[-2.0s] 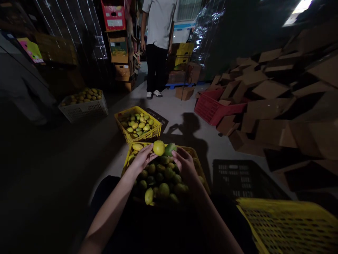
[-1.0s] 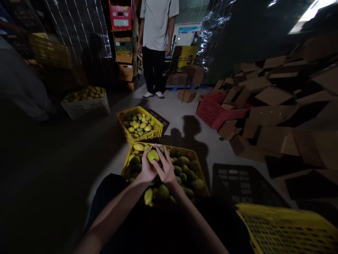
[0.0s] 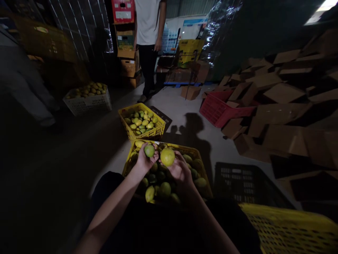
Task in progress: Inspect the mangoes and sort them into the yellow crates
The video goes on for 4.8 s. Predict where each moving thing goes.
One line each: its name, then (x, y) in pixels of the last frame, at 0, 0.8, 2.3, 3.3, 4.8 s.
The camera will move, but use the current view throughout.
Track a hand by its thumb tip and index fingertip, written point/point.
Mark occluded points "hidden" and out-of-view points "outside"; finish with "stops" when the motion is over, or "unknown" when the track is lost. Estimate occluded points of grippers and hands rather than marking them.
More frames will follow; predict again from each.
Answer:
yellow mango: (167, 157) (163, 154) (141, 147) (137, 145) hidden
small green mango: (149, 150) (154, 160) (135, 154) (132, 153) (158, 165)
left hand: (150, 141)/(153, 144) (155, 152)/(156, 146) (136, 147)/(134, 147) (133, 146)/(132, 144) (161, 159)/(159, 155)
right hand: (176, 156)/(169, 151) (164, 160)/(164, 155) (158, 128)/(158, 127) (144, 137)/(147, 140) (159, 161)/(161, 163)

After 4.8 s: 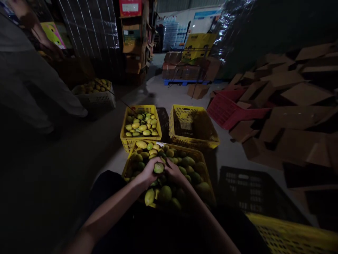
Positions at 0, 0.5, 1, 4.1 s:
yellow mango: hidden (176, 158) (175, 159) (149, 163)
small green mango: (158, 168) (152, 154) (156, 155) hidden
empty yellow plastic crate: (296, 238) (296, 238) (296, 238) outside
left hand: (162, 161)/(160, 158) (152, 148)/(153, 148) (154, 149)/(159, 152) (150, 159)/(152, 158)
right hand: (160, 163)/(162, 165) (181, 149)/(172, 152) (178, 147)/(169, 152) (251, 230)/(254, 226)

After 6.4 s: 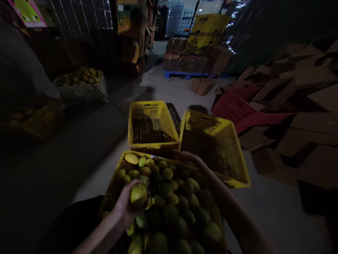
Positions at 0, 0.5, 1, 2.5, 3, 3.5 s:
yellow mango: (138, 195) (139, 197) (137, 196) (162, 212) (177, 197) (172, 199)
small green mango: hidden hidden hidden (143, 182) (149, 179) (147, 184)
empty yellow plastic crate: (152, 127) (151, 129) (151, 131) (148, 139) stops
left hand: (143, 181)/(144, 181) (141, 180)/(143, 182) (140, 182)/(139, 183) (144, 180)/(143, 176) (146, 179)/(147, 178) (145, 187)/(151, 172)

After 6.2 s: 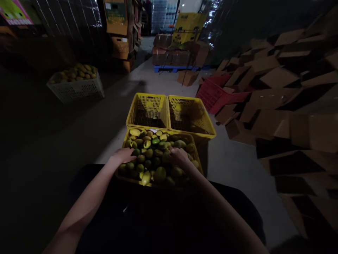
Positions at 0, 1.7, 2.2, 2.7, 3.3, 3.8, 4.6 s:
large yellow mango: hidden (155, 129) (149, 135) (147, 137) (153, 138) (154, 143) (173, 140)
small yellow mango: hidden hidden (175, 138) (175, 139) (169, 133) (158, 134) (158, 134)
left hand: (137, 158)/(134, 154) (154, 130)/(153, 124) (147, 125)/(153, 125) (146, 124)/(153, 128) (149, 128)/(161, 128) (153, 133)/(158, 130) unknown

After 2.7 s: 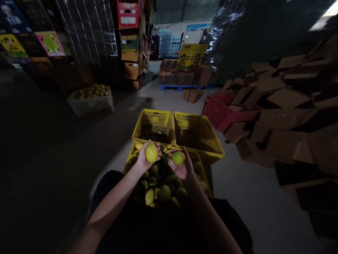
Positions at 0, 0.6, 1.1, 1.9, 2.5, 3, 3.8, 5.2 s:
large yellow mango: (152, 152) (157, 155) (158, 160) (177, 158) (178, 155) (178, 155) (178, 155) (171, 150)
small yellow mango: (178, 157) (173, 151) (162, 151) (162, 151) (162, 151) (161, 148) hidden (159, 149)
left hand: (151, 140)/(157, 144) (153, 144)/(165, 145) (157, 149)/(163, 146) unknown
right hand: (180, 146)/(174, 152) (176, 147)/(170, 148) (153, 163)/(161, 145) (169, 161)/(174, 149) (175, 159)/(185, 150) (179, 150)/(178, 152) (184, 149)/(173, 156) (175, 154)/(174, 151)

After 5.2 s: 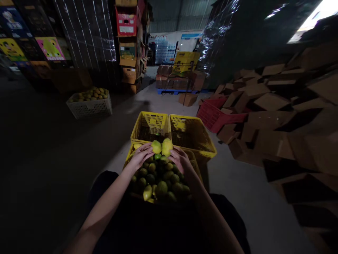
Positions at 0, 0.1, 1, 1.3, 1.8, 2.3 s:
left hand: (153, 148)/(152, 144) (154, 148)/(154, 145) (153, 144)/(153, 144) (157, 146)/(156, 144) (154, 144)/(155, 145) (154, 143)/(159, 151)
right hand: (171, 151)/(170, 148) (170, 151)/(169, 149) (172, 153)/(172, 149) (173, 152)/(172, 149) (171, 149)/(169, 148) (167, 146)/(162, 153)

